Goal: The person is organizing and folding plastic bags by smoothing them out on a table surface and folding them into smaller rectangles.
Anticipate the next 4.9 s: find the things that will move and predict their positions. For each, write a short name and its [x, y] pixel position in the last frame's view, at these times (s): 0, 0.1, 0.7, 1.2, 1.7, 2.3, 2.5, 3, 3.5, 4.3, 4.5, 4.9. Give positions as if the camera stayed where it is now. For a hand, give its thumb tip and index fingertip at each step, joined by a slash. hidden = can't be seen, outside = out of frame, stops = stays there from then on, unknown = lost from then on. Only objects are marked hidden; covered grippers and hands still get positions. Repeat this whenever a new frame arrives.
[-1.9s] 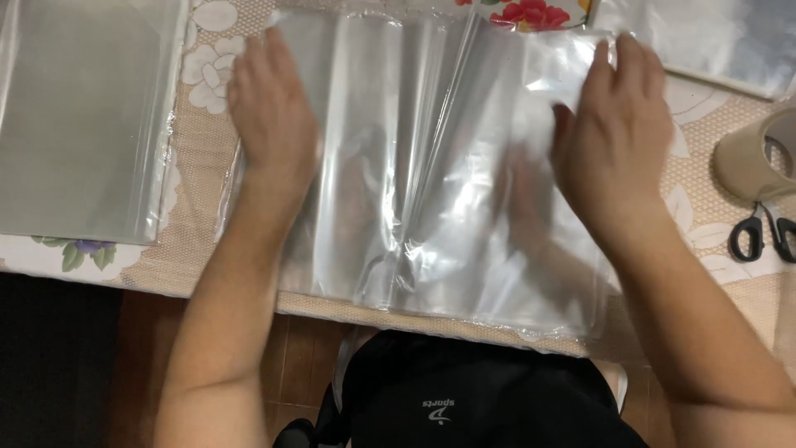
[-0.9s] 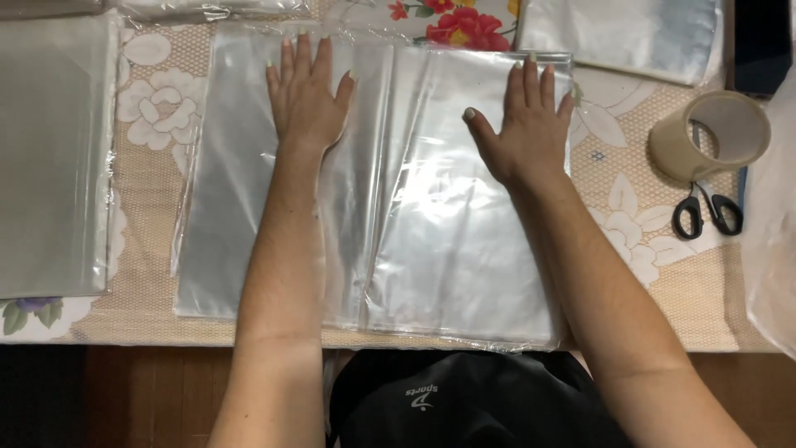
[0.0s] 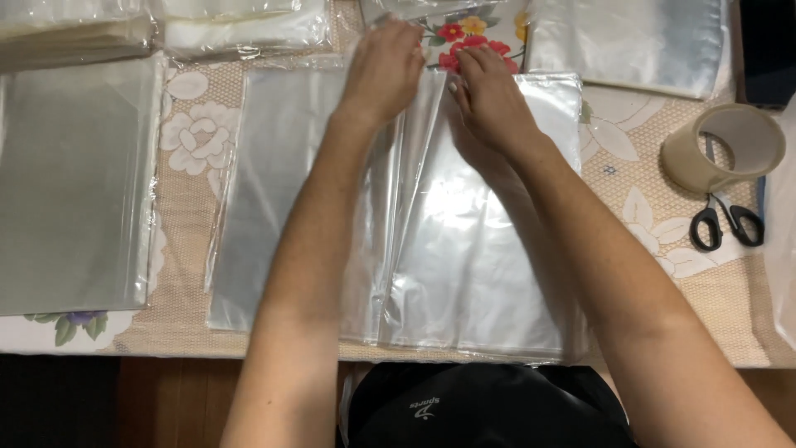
wrapped pack of clear plastic bags: [398, 209] [398, 209] [398, 205] [396, 208] [391, 199] [385, 205] [378, 207] [375, 204] [375, 202] [390, 213] [404, 203] [410, 190]
folded stack of silvery plastic bags: [628, 44] [628, 44] [628, 44] [628, 44] [628, 44] [628, 44] [628, 44] [628, 44] [628, 44] [628, 44] [628, 44] [651, 7]
left hand: [413, 53]/[415, 35] [436, 62]/[431, 59] [427, 71]/[420, 70] [417, 56]/[408, 82] [411, 33]/[380, 75] [407, 50]/[378, 79] [391, 56]/[356, 92] [378, 53]/[349, 83] [380, 53]/[353, 81] [428, 186]/[382, 127] [492, 75]/[479, 42] [543, 12]/[539, 17]
right hand: [451, 84]/[457, 51] [448, 74]/[452, 56] [445, 74]/[449, 74] [431, 71]/[458, 94] [413, 51]/[439, 82] [416, 58]/[439, 87] [398, 63]/[421, 82] [458, 55]/[485, 63] [513, 115]/[508, 116] [509, 142]/[520, 112] [512, 138]/[539, 98] [561, 111]/[606, 75]

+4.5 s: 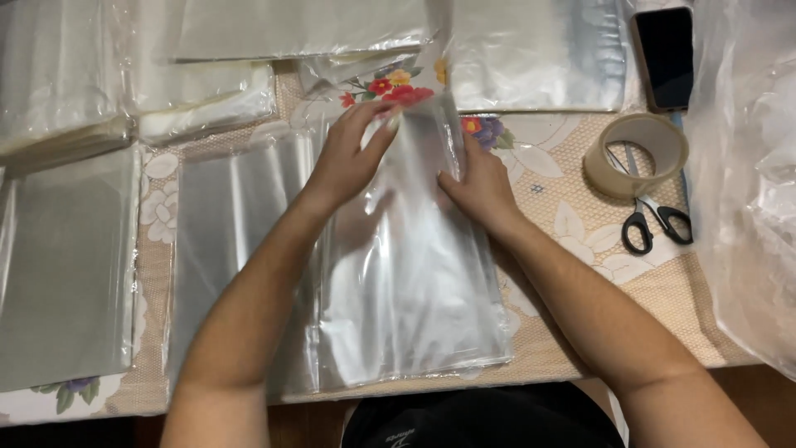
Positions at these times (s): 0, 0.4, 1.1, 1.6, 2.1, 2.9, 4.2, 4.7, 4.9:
folded stack of silvery plastic bags: [537, 52] [543, 40] [561, 50] [545, 40] [441, 158] [394, 229] [439, 219] [453, 182] [412, 191]
left hand: [394, 126]/[384, 98] [448, 60]/[451, 62] [492, 41]/[485, 43] [464, 34]/[456, 29] [361, 202]/[359, 177] [352, 290]/[304, 235] [327, 268]/[313, 233] [325, 267]/[308, 232] [314, 264]/[301, 227]
right hand: [439, 173]/[459, 133] [481, 142]/[517, 104] [487, 140]/[529, 100] [519, 110]/[504, 96] [523, 112]/[493, 111] [438, 160]/[433, 149] [473, 172]/[476, 150] [498, 162]/[490, 147] [459, 175]/[457, 158]

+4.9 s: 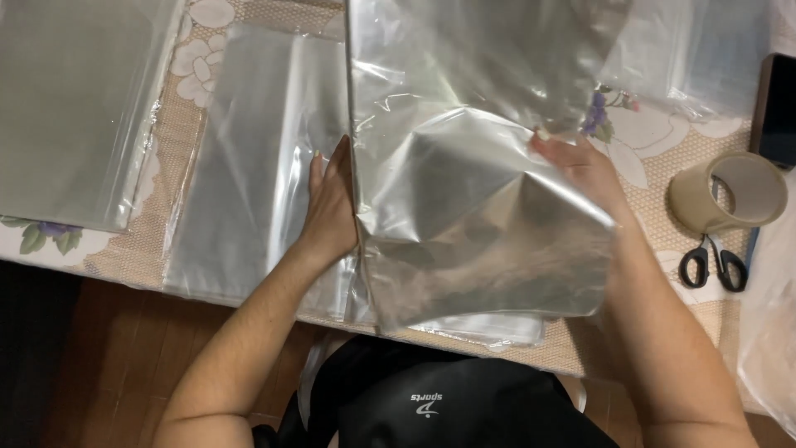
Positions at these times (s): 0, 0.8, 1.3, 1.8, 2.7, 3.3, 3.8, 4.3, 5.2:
wrapped pack of clear plastic bags: [292, 180] [325, 176] [326, 173] [330, 163] [390, 139] stops
folded stack of silvery plastic bags: [483, 149] [457, 187] [464, 186] [465, 181] [534, 161] [542, 179] [548, 186] [543, 177] [547, 172]
left hand: [382, 188]/[376, 143] [249, 114]/[179, 107] [251, 108]/[190, 94] [251, 127]/[224, 93] [311, 86]/[312, 79] [503, 180]/[520, 153] [650, 127]/[592, 141] [619, 136]/[584, 146] [643, 118]/[605, 142]
right hand: [548, 150]/[548, 132] [514, 158]/[544, 141] [518, 148]/[538, 136] [515, 139]/[538, 135] [598, 112]/[610, 115] [593, 136]/[617, 127] [584, 164]/[584, 108] [574, 168]/[602, 102] [585, 167]/[612, 106]

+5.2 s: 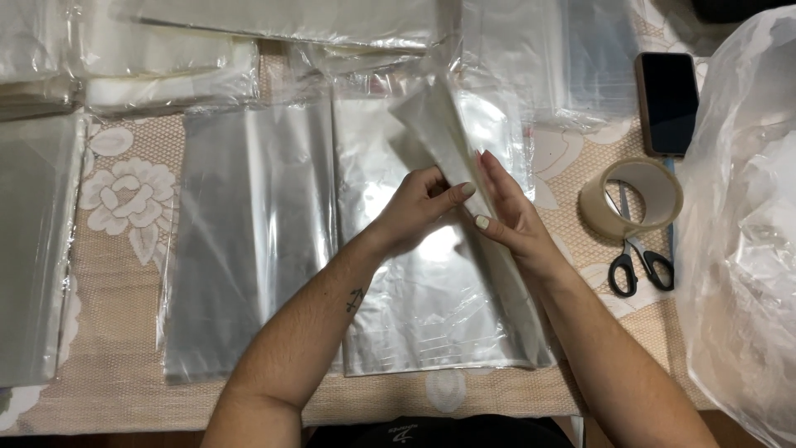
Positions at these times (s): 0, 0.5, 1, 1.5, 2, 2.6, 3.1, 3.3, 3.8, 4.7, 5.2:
folded stack of silvery plastic bags: [435, 236] [438, 235] [347, 234] [373, 231] [365, 231] [361, 234] [361, 234] [356, 234] [353, 235] [355, 238] [358, 240]
left hand: [494, 178]/[474, 202] [437, 183]/[429, 185] [135, 174]/[124, 183] [190, 217]/[183, 210] [188, 210]/[179, 203] [189, 211]/[183, 197] [194, 204]/[187, 199] [183, 208]/[173, 198] [397, 113]/[392, 95] [415, 132]/[393, 107] [480, 165]/[468, 118]
right hand: [471, 223]/[488, 154] [488, 199]/[496, 166] [488, 205]/[496, 176] [477, 207]/[493, 154] [336, 275]/[340, 223] [314, 222]/[346, 172] [321, 208]/[353, 162] [321, 207]/[348, 161] [348, 193]/[344, 177] [529, 135]/[543, 109] [533, 121]/[539, 105]

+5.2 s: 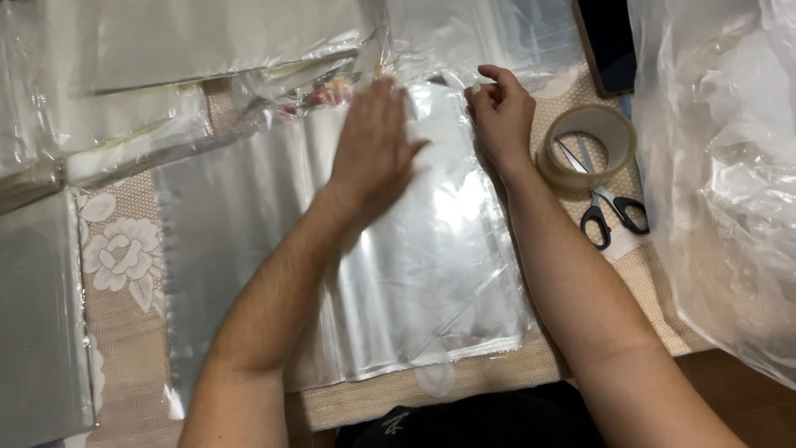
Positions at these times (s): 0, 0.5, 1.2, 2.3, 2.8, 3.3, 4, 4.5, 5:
folded stack of silvery plastic bags: [342, 243] [333, 224] [322, 237] [322, 237] [322, 237] [322, 237] [315, 247] [314, 252] [320, 240]
left hand: [426, 146]/[405, 102] [445, 214]/[434, 189] [396, 275]/[391, 274] [452, 361]/[469, 329] [452, 358]/[456, 349] [446, 355]/[435, 325] [398, 313]/[406, 304] [408, 330]/[408, 311] [197, 261]/[168, 258]
right hand: [475, 88]/[478, 70] [440, 107]/[467, 64] [482, 317]/[481, 294] [492, 332]/[474, 297] [451, 309]/[430, 272] [462, 295]/[447, 295] [468, 265]/[457, 238] [473, 312]/[453, 237] [491, 220]/[500, 179]

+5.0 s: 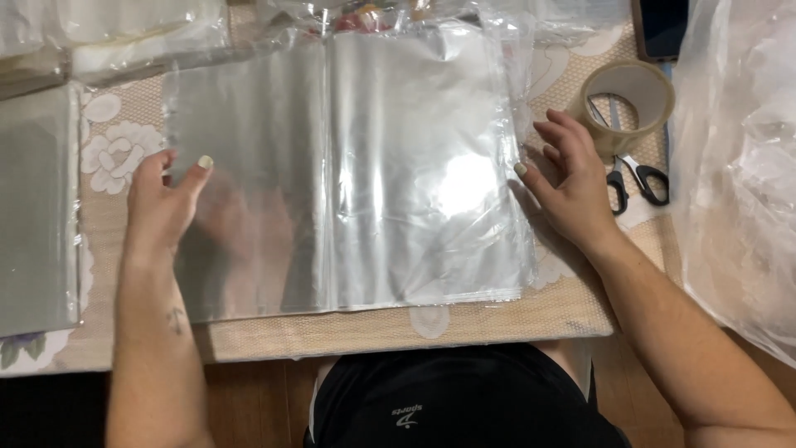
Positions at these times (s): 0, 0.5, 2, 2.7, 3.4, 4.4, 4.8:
folded stack of silvery plastic bags: [336, 172] [347, 177] [284, 181] stops
left hand: [209, 166]/[178, 162] [190, 168]/[176, 186] [210, 127]/[142, 90] [390, 144]/[366, 98] [386, 220]/[395, 204] [329, 165]/[325, 171] [371, 203]/[377, 206]
right hand: [519, 167]/[536, 125] [508, 182]/[522, 138] [504, 178]/[511, 141] [403, 249]/[397, 192] [410, 194]/[402, 187] [406, 238]/[404, 223] [410, 217]/[406, 213]

